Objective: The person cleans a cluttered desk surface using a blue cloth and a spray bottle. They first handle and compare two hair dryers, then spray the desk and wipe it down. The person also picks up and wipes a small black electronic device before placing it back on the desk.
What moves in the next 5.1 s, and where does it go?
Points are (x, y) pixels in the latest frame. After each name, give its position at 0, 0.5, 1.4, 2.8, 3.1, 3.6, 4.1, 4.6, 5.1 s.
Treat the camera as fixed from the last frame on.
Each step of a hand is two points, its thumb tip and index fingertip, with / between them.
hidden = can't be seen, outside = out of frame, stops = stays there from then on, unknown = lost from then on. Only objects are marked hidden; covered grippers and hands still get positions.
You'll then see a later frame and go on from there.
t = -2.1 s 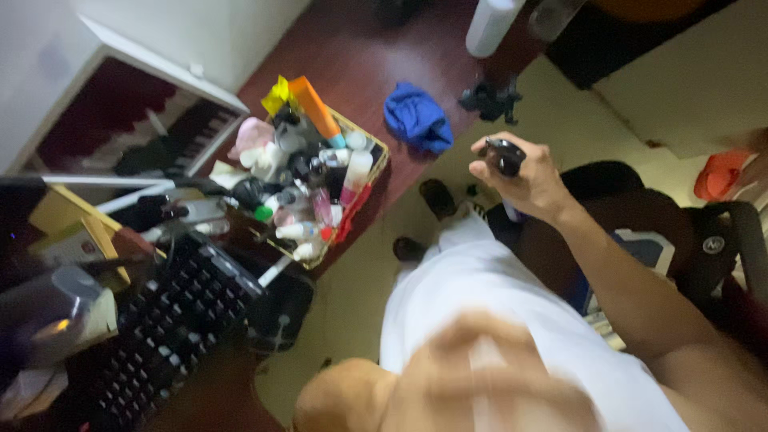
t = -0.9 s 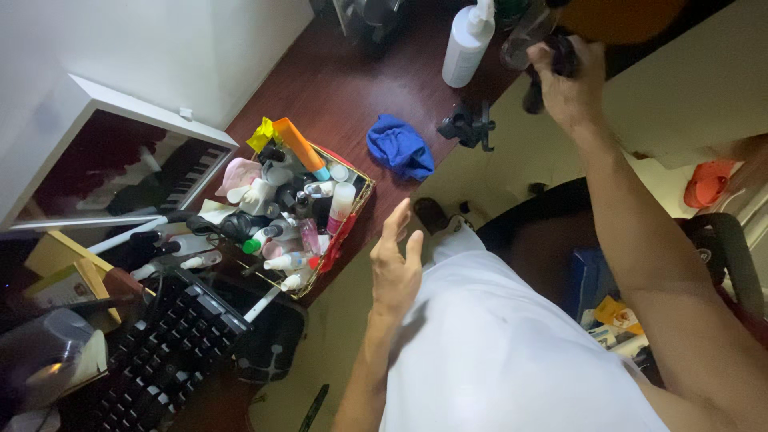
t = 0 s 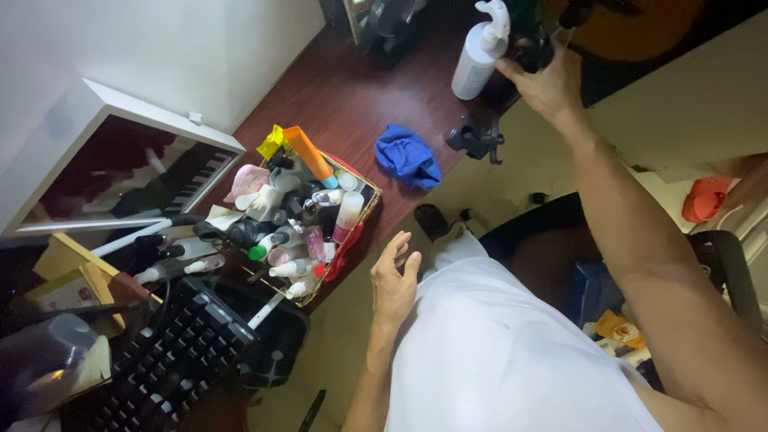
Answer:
dark spray bottle: (532, 54) (496, 71) stops
small clear bottle with black cap: hidden hidden hidden (325, 131) (283, 156) stops
orange tube with blue cap: (311, 155) (311, 155) (311, 155) (311, 155) (311, 155) (368, 96) (378, 119) (388, 143) (388, 143)
left hand: (416, 254)/(405, 232) (386, 282)/(377, 271) (344, 319)/(333, 316) (344, 307)/(335, 298) (337, 293)/(326, 284) (337, 298)/(327, 290) (334, 293)/(323, 285) (332, 300)/(322, 293) (327, 301)/(317, 295)
right hand: (501, 64)/(523, 50) (473, 138)/(479, 124) (273, 174)/(261, 164) (376, 104)/(354, 71) (291, 163)/(294, 131) (359, 105)/(360, 91) (360, 144)/(353, 134) (300, 190)/(290, 194) (300, 187)/(300, 189)

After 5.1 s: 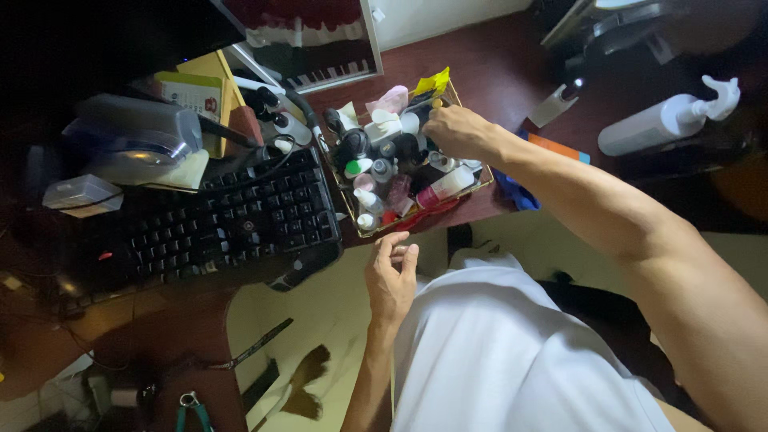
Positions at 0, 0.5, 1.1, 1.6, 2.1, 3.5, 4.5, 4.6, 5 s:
dark bottle with blue end: (428, 124) (513, 100) (523, 123) (533, 120) (563, 101) (576, 94) stops
white rectangular device: hidden hidden hidden hidden hidden (426, 153) (462, 172) (467, 178) (492, 164)
left hand: (414, 247)/(405, 236) (416, 242)/(408, 233) (420, 244)/(412, 231) (419, 247)/(412, 235) (419, 249)/(411, 236) (398, 263)/(388, 253) (423, 245)/(406, 227) (432, 239)/(409, 211) (444, 205)/(436, 183)
right hand: (439, 137)/(435, 139) (532, 108)/(514, 89) (539, 131)/(534, 119) (554, 130)/(550, 106) (568, 116)/(581, 87) (445, 154)/(436, 138) (487, 145)/(475, 126) (488, 148)/(472, 131) (507, 142)/(484, 125)

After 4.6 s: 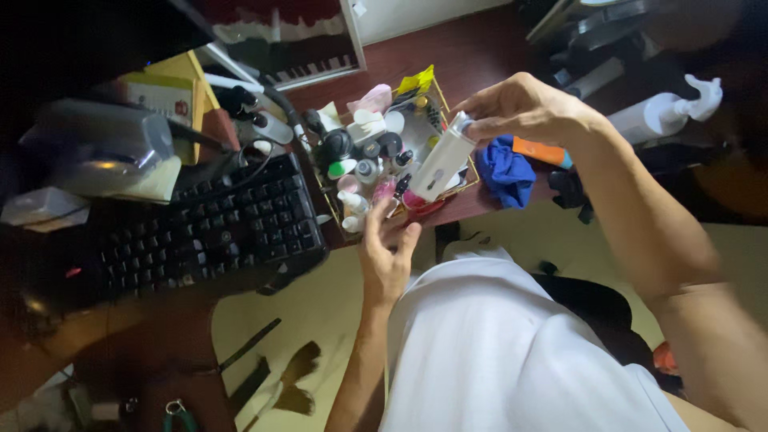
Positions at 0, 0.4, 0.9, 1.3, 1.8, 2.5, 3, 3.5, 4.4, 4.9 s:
white rectangular device: (443, 158) (447, 152) (493, 124) (558, 113) (544, 112) stops
slim yellow bottle with clear cap: (459, 137) (459, 137) (459, 137) (459, 137) (459, 137) (477, 133) (549, 116) (540, 122) (531, 125) (531, 125)
white and pink bottle: (418, 197) (418, 197) (418, 197) (418, 197) (449, 173) (445, 155) (565, 141) (556, 132) (526, 135) (526, 135)
small gray action camera: hidden hidden hidden hidden hidden hidden (461, 166) (461, 166) (440, 159) (427, 155)
left hand: (415, 226)/(391, 199) (426, 191)/(417, 169) (427, 202)/(413, 177) (412, 211)/(404, 195) (448, 190)/(438, 163) (449, 163)/(437, 140) (558, 155)/(558, 124) (545, 147)/(553, 119) (395, 247)/(387, 232) (364, 255)/(356, 242)
right hand: (469, 132)/(454, 115) (488, 125)/(465, 108) (516, 128)/(517, 89) (569, 124)/(586, 107) (534, 147)/(536, 117) (485, 141)/(476, 121) (579, 128)/(578, 113) (577, 143)/(574, 116) (436, 166)/(441, 160) (441, 156)/(429, 143)

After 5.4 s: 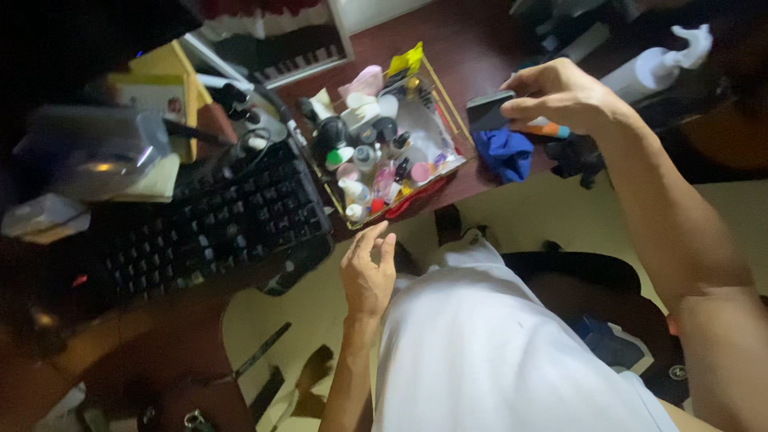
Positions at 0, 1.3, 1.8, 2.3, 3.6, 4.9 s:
small gray action camera: (491, 112) (522, 144) (495, 150) (484, 154) (455, 182) (458, 204)
blue cloth: (504, 154) (504, 154) (504, 154) (504, 154) (493, 146) (463, 162)
left hand: (391, 236)/(383, 223) (539, 163)/(515, 134) (478, 139)/(501, 151) (455, 146)/(488, 159) (428, 174)/(459, 182) (438, 187)/(457, 189)
right hand: (509, 113)/(503, 99) (545, 152)/(521, 125) (540, 141)/(509, 132) (500, 189)/(512, 141) (497, 165)/(504, 147) (486, 163)/(490, 141)

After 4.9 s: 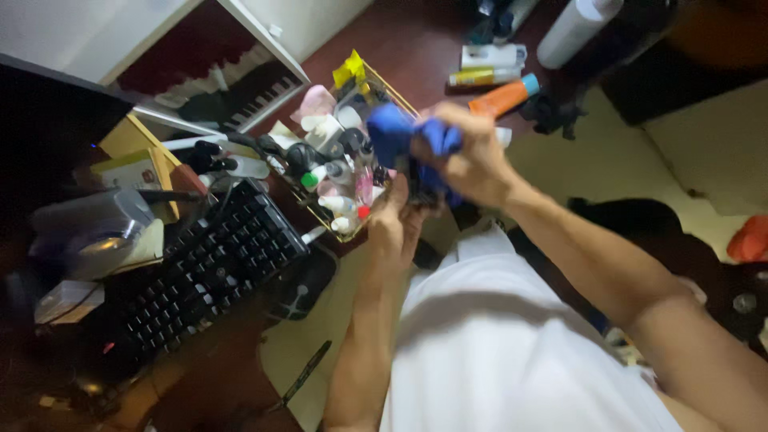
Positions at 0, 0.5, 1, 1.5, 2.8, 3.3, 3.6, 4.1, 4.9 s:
small gray action camera: (420, 186) (385, 202) (380, 224) (386, 221) hidden (404, 211) (397, 213) (405, 208) (418, 199)
blue cloth: (410, 144) (460, 113) (402, 203) (429, 199) (404, 220) (466, 188) (467, 188) (422, 220) (495, 185)
left hand: (397, 176)/(418, 171) (381, 208)/(390, 197) (405, 217)/(394, 189) (409, 227)/(388, 193) (358, 196)/(398, 190) (380, 199)/(400, 192) (375, 201)/(384, 178) (378, 191)/(402, 181) (396, 201)/(394, 162)
right hand: (429, 138)/(425, 116) (460, 129)/(461, 101) (409, 204)/(400, 172) (422, 197)/(415, 168) (413, 244)/(403, 220) (478, 148)/(462, 147) (492, 150)/(467, 150) (426, 245)/(416, 211) (498, 163)/(498, 155)

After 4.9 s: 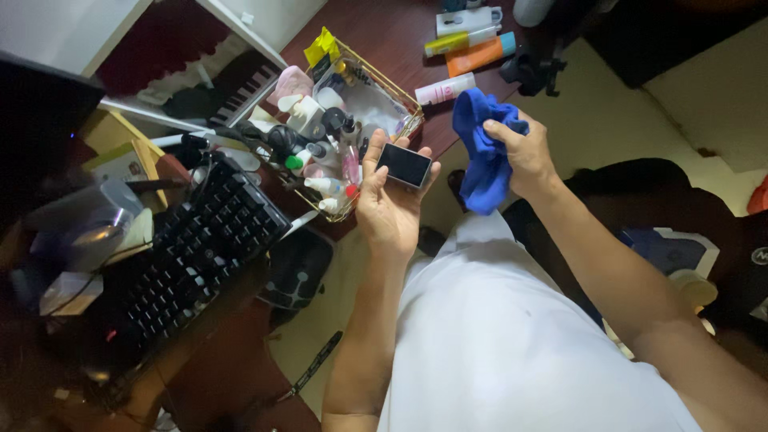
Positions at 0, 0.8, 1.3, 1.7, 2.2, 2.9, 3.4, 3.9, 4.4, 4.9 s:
small gray action camera: (404, 166) (414, 179) (419, 186) (432, 182) (470, 186) (513, 192) (516, 183) (485, 172) (476, 163) (486, 164)
blue cloth: (485, 146) (435, 168) (486, 100) (489, 78) stops
black camera frame with handle: hidden hidden hidden hidden (698, 349) (684, 356) (702, 302) (557, 195) (585, 172) (547, 175)
left hand: (381, 169)/(377, 132) (355, 157)/(396, 126) (416, 170)/(401, 142) (456, 185)/(425, 154) (484, 197)/(476, 161) (524, 214)/(522, 166) (502, 159)/(520, 155) (462, 149)/(495, 141) (439, 143)/(474, 129) (445, 144)/(478, 132)
right hand: (486, 123)/(485, 115) (426, 176)/(422, 144) (472, 93)/(503, 67) (472, 121)/(507, 83) (599, 250)/(602, 246) (640, 354)/(642, 368) (653, 309)/(680, 304) (539, 223)/(554, 196) (546, 207)/(572, 175) (529, 204)/(536, 169)

